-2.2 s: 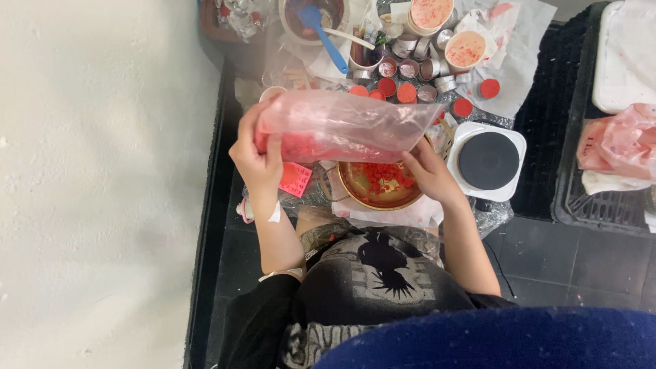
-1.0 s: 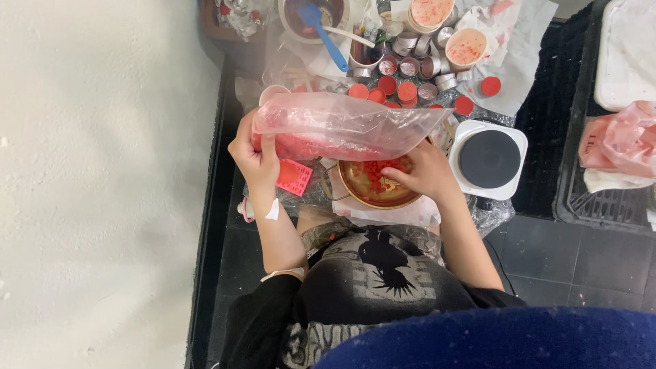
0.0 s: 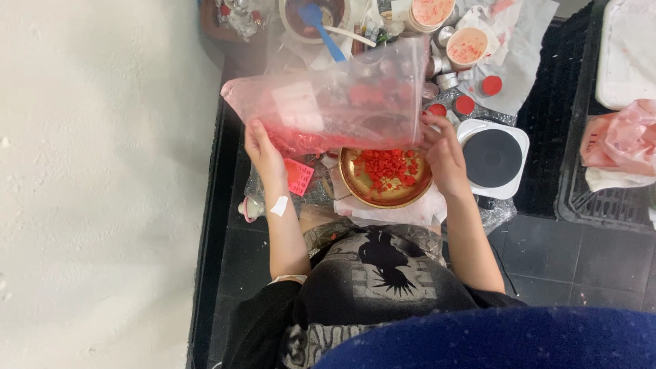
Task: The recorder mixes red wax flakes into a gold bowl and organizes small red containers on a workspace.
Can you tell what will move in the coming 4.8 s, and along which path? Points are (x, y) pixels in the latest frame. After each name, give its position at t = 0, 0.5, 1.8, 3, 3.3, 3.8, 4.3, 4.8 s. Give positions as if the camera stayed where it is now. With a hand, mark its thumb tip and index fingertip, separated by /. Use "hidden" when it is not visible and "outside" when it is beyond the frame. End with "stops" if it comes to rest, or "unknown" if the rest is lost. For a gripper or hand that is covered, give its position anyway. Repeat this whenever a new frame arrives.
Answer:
clear zip bag of red wax flakes: (328, 105) (342, 86) (349, 87) (498, 74) (497, 81) (576, 101) outside outside
left hand: (258, 124)/(267, 117) (278, 128)/(289, 114) (281, 126)/(293, 111) (335, 134)/(339, 121) (344, 146)/(344, 132) (344, 146)/(342, 133) (372, 153)/(370, 135) (383, 170)/(380, 146)
right hand: (436, 140)/(423, 120) (428, 135)/(418, 109) (433, 150)/(435, 158) (502, 113)/(489, 106) (516, 118)/(509, 102) (581, 144)/(580, 124) outside outside

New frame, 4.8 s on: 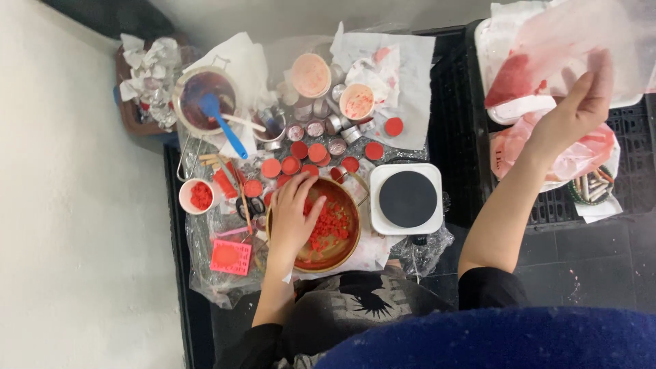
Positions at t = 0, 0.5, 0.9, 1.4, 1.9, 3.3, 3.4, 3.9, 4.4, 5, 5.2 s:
clear zip bag of red wax flakes: (564, 56) (647, 93) (502, 63) stops
left hand: (323, 199)/(313, 179) (429, 214)/(430, 176) (464, 214)/(468, 175) (394, 164)/(389, 131) (266, 220)/(259, 203) (316, 226)/(301, 213) (317, 222)/(302, 211) (325, 204)/(319, 190) (314, 202)/(310, 187) (299, 209)/(286, 193) (300, 218)/(277, 200)
right hand: (590, 72)/(607, 50) (591, 140)/(645, 141) (567, 179)/(629, 167) (497, 159)/(544, 137) (360, 182)/(358, 163) (321, 228)/(310, 207) (323, 219)/(311, 203) (339, 202)/(332, 185) (339, 188)/(336, 175) (344, 175)/(344, 171) (341, 187)/(341, 180)

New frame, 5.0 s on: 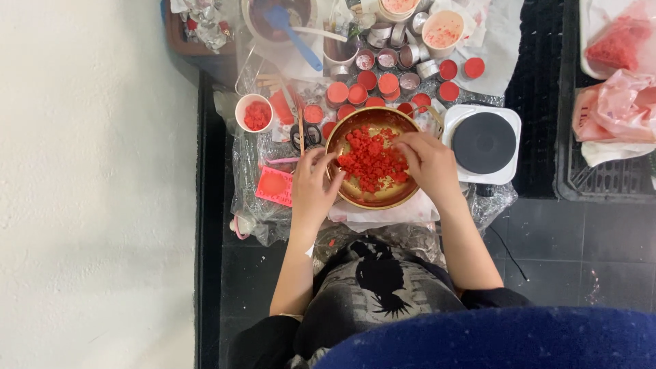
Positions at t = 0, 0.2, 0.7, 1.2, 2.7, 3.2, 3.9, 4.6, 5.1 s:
gold two-handled bowl of red wax flakes: (375, 158) (375, 158) (375, 152) (367, 131) (498, 133) stops
left hand: (343, 174)/(332, 154) (340, 184)/(318, 160) (321, 183)/(320, 166) (308, 172)/(308, 154) (414, 155)/(413, 137) (380, 198)/(367, 160) (348, 161)/(337, 140) (324, 133)/(303, 108) (324, 131)/(304, 106)
right hand: (399, 146)/(399, 143) (392, 159)/(392, 152) (428, 155)/(440, 138) (395, 170)/(393, 155) (536, 197)/(535, 193) (477, 195)/(499, 196) (486, 193)/(494, 195) (479, 192)/(503, 192) (418, 187)/(427, 181)

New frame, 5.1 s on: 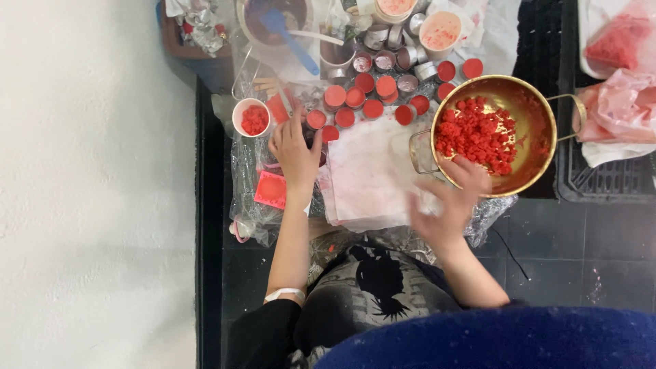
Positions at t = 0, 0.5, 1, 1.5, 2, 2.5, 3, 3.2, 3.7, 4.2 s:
small tin of rough red wax: (316, 119) (307, 128) (338, 164) stops
small tin of coral wax: (334, 95) (334, 95) (334, 95) (333, 106) (359, 158) stops
small tin of coral wax: (385, 85) (385, 85) (385, 85) (385, 85) (385, 85) (381, 103) (377, 123) (375, 131) hidden hidden
small tin of red wax: (329, 133) (329, 133) (329, 133) (329, 133) (329, 133) (329, 133) (329, 133) (329, 133) (333, 133) (336, 112)
small tin of red wax: (372, 109) (372, 109) (372, 109) (372, 109) (372, 109) (372, 109) (372, 109) (372, 109) (372, 109) (383, 90)
left hand: (322, 133)/(301, 108) (316, 138)/(296, 120) (346, 176)/(335, 154) (346, 175)/(332, 156) (343, 180)/(332, 161) (317, 172)/(320, 151) (321, 163)/(313, 144) (321, 156)/(316, 136) (330, 145)/(328, 121) (337, 123)/(327, 98)
right hand: (416, 188)/(424, 182) (373, 162)/(378, 147) (332, 130)/(341, 103) (329, 120)/(336, 96) (358, 169)/(368, 144) (382, 107)/(380, 73) (381, 108)/(384, 73) (377, 140)/(381, 113) (374, 141)/(372, 125) (372, 126)/(372, 106)

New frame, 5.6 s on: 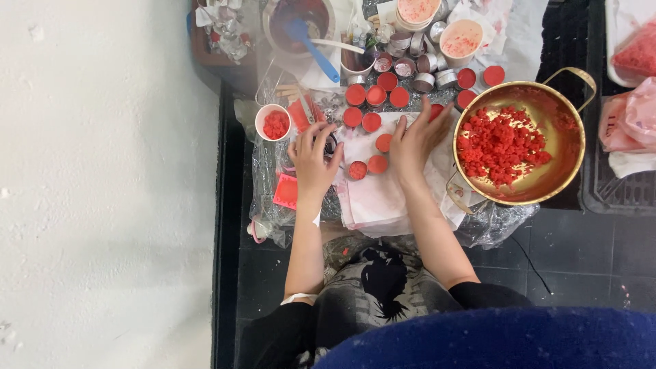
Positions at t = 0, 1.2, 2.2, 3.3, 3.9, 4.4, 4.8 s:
small tin of red wax: (399, 97) (399, 97) (399, 97) (399, 97) (395, 88) stops
small tin of red wax: (436, 111) (410, 114) (409, 117) (403, 116) (390, 107) stops
left hand: (343, 146)/(333, 126) (332, 160)/(338, 142) (350, 154)/(350, 134) (353, 126)/(336, 106) (367, 124)/(344, 94) (361, 159)/(346, 136) (357, 180)/(346, 157)
right hand: (403, 117)/(426, 95) (405, 126)/(415, 104) (388, 126)/(404, 103) (393, 135)/(412, 105) (386, 120)/(401, 91) (390, 150)/(399, 125) (398, 171)/(403, 140)

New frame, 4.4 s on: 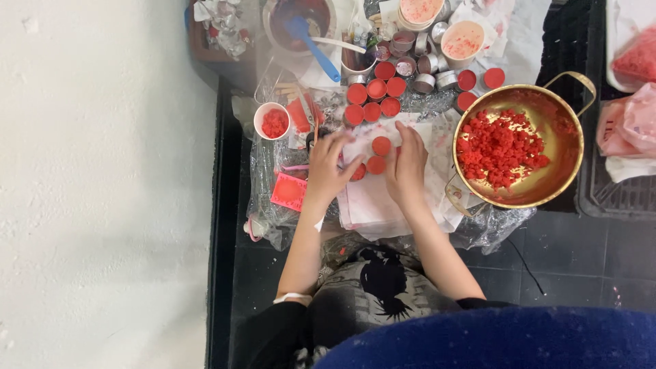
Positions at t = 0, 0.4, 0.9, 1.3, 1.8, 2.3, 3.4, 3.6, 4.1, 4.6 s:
small tin of rough red wax: (357, 171) (352, 168) (354, 155) (350, 147) (353, 151) stops
small tin of coral wax: (376, 165) (373, 165) (366, 169) (355, 165) (359, 170) (359, 170) (359, 170) (359, 170) (349, 166) (350, 166)
small tin of red wax with pale centre: (376, 88) (376, 88) (376, 88) (376, 88) (376, 88) (375, 90) (374, 154) (387, 153) (398, 155) (387, 157)
small tin of red wax: hidden (395, 163) (383, 156) (380, 159) (384, 160) hidden hidden hidden (379, 162) (369, 162)
left hand: (360, 159)/(345, 136) (356, 180)/(345, 157) (353, 170)/(347, 145) (367, 174)/(351, 148) (371, 183)/(355, 154) (373, 185)/(351, 151) (370, 179)/(346, 148) (371, 177)/(347, 147) (362, 173)/(342, 148) (360, 171)/(343, 154)
right hand: (390, 151)/(399, 126) (397, 172)/(402, 141) (388, 169)/(394, 140) (380, 171)/(393, 145) (386, 156)/(393, 134) (369, 98)/(378, 90) (371, 167)/(384, 143) (383, 165)/(398, 144) (395, 166)/(408, 147) (384, 169)/(401, 150)

